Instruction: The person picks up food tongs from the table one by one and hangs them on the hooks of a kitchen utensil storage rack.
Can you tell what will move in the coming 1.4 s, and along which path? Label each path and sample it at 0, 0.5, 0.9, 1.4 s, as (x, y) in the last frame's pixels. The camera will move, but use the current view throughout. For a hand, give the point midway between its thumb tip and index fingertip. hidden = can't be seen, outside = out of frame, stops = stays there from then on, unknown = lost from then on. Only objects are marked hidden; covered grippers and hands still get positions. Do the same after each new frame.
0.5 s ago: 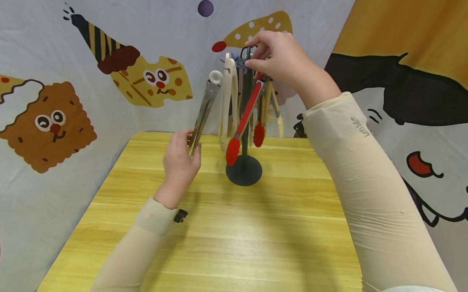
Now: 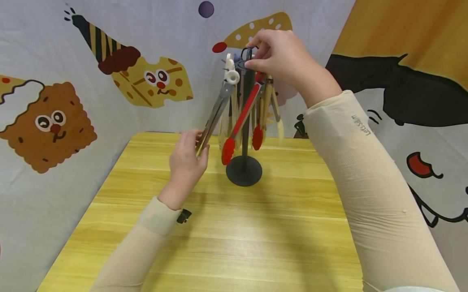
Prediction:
steel tongs with white ring and tips: (217, 112) (224, 111) (226, 112) (229, 114)
left hand: (205, 139) (211, 138) (215, 139) (220, 140)

